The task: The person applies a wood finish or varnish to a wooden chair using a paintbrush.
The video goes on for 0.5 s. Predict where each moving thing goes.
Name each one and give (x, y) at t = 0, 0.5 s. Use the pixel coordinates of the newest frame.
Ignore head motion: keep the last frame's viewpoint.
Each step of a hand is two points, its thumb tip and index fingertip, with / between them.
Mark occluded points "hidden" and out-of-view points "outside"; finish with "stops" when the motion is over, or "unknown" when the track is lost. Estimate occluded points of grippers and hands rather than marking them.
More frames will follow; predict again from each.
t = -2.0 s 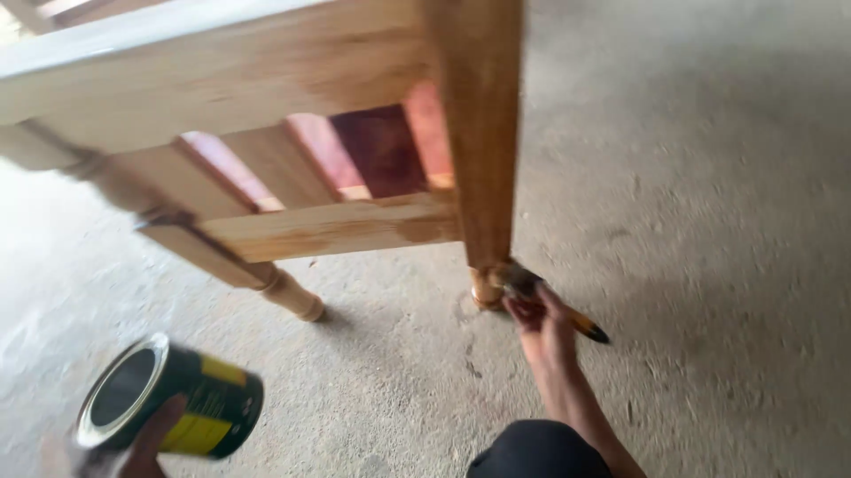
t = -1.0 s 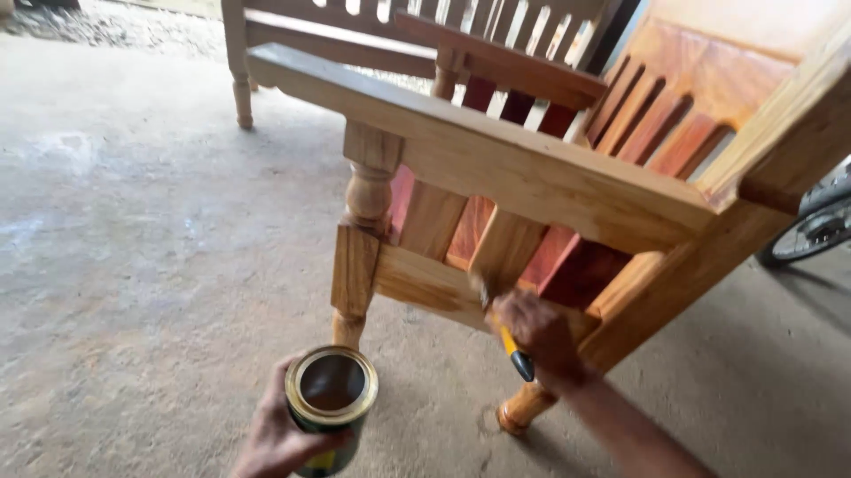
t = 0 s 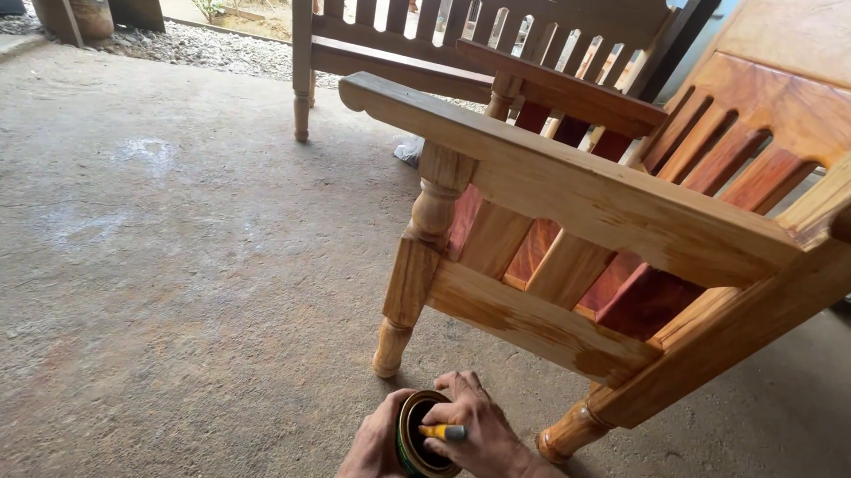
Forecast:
green and yellow varnish can: (425, 438) (414, 417)
yellow-handled paintbrush: (440, 432) (443, 407)
left hand: (429, 455)/(416, 392) (407, 414)/(394, 380)

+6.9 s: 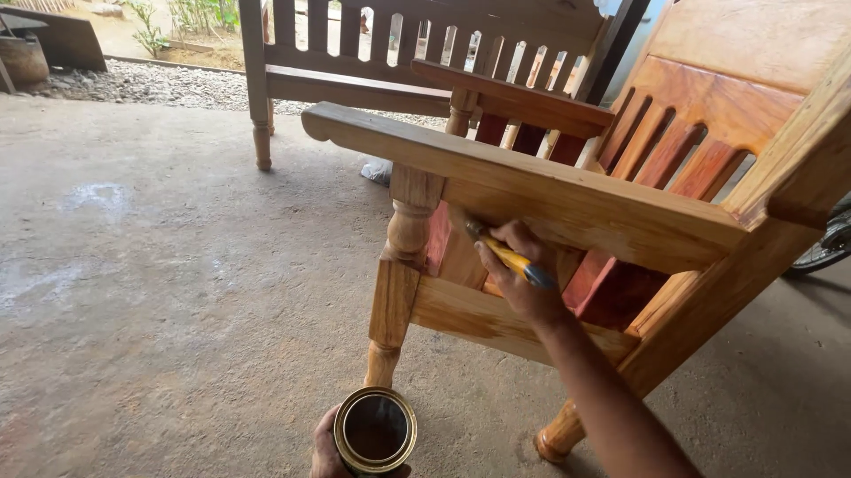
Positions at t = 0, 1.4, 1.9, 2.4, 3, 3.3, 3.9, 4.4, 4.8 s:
yellow-handled paintbrush: (500, 250) (496, 261) (462, 281) (447, 300) (475, 272) (453, 250) (453, 255) (458, 273) (465, 284)
right hand: (479, 248)/(491, 244) (478, 247)/(491, 241) (450, 287)/(460, 288) (438, 289)/(449, 290) (450, 261)/(458, 268) (433, 251)/(440, 256) (435, 255)/(442, 258) (447, 263)/(447, 272) (458, 270)/(457, 274)

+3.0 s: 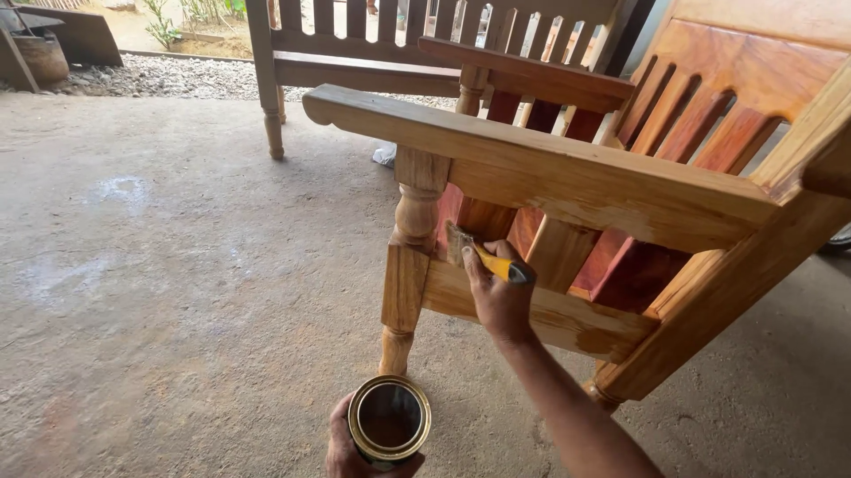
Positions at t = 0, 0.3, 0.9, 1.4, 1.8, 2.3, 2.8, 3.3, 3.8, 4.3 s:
yellow-handled paintbrush: (488, 259) (465, 237) (465, 242) (471, 260) (478, 271) (456, 278) (491, 270) (465, 256) (444, 221) (489, 286)
right hand: (462, 248)/(471, 255) (445, 238)/(452, 243) (446, 242)/(454, 245) (459, 250)/(459, 260) (470, 257)/(469, 262) (441, 264)/(441, 267) (467, 254)/(470, 266) (450, 241)/(451, 251) (434, 243)/(446, 239) (474, 268)/(472, 276)

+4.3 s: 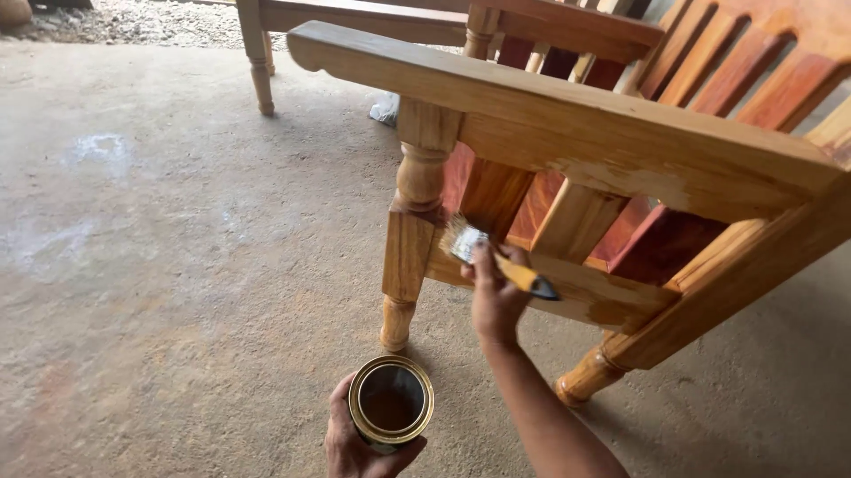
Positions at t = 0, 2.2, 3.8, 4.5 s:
green and yellow varnish can: (390, 402) hidden hidden (399, 344)
yellow-handled paintbrush: (497, 260) (562, 214) (640, 271) (652, 280)
right hand: (482, 241)/(479, 250) (538, 191)/(555, 189) (623, 242)/(627, 250) (641, 244)/(649, 250)

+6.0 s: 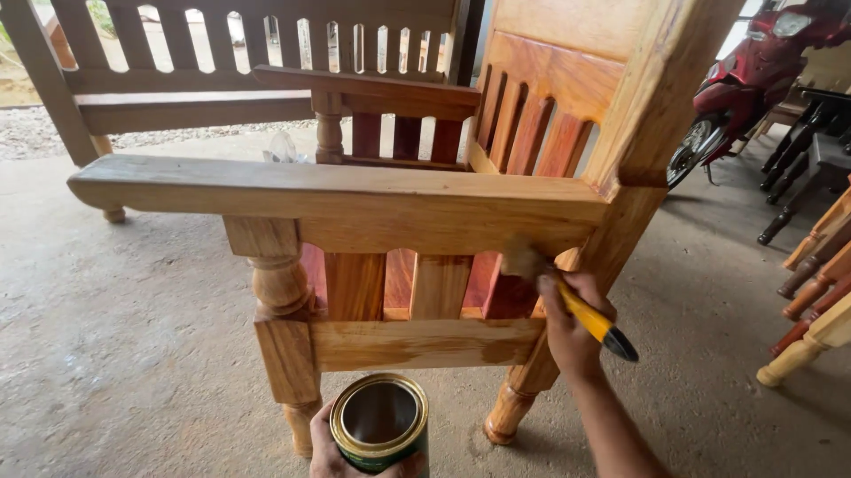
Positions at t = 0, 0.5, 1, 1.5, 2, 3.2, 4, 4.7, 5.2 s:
green and yellow varnish can: (380, 426) (376, 429) (383, 432) (372, 442) (369, 447) (344, 451) (327, 461) (323, 463) (345, 447)
yellow-handled paintbrush: (568, 297) (533, 284) (466, 322) (449, 342) (432, 319) (424, 288) (463, 315) (534, 319) (531, 302)
left hand: (411, 457)/(347, 391) (413, 448)/(337, 392) (421, 456)/(347, 390) (415, 452)/(331, 396) (415, 454)/(331, 399) (391, 469)/(307, 409) outside/(294, 420) outside/(321, 438) (402, 460)/(344, 395)
right hand: (546, 283)/(552, 288) (498, 279)/(506, 280) (451, 333)/(460, 328) (434, 334)/(449, 331) (422, 306)/(439, 306) (434, 273)/(423, 269) (429, 298)/(430, 305) (513, 296)/(513, 300) (517, 285)/(507, 283)

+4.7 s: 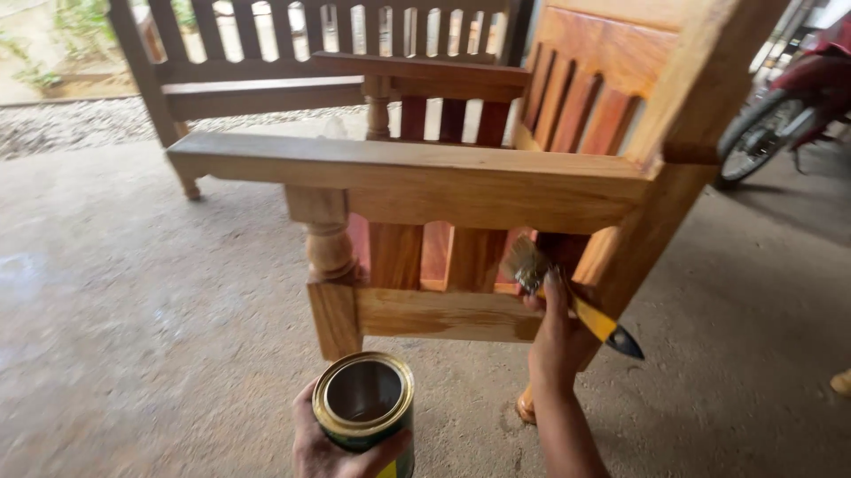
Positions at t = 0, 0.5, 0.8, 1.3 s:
green and yellow varnish can: (366, 410) (386, 402) (392, 404) (424, 410)
yellow-handled paintbrush: (574, 300) (574, 285) (553, 288) (511, 300)
left hand: (403, 436)/(364, 388) (437, 421)/(387, 357) (432, 424)/(376, 366) (462, 430)/(396, 364)
right hand: (553, 276)/(554, 281) (559, 267)/(550, 265) (531, 275)/(535, 279) (516, 297)/(521, 297)

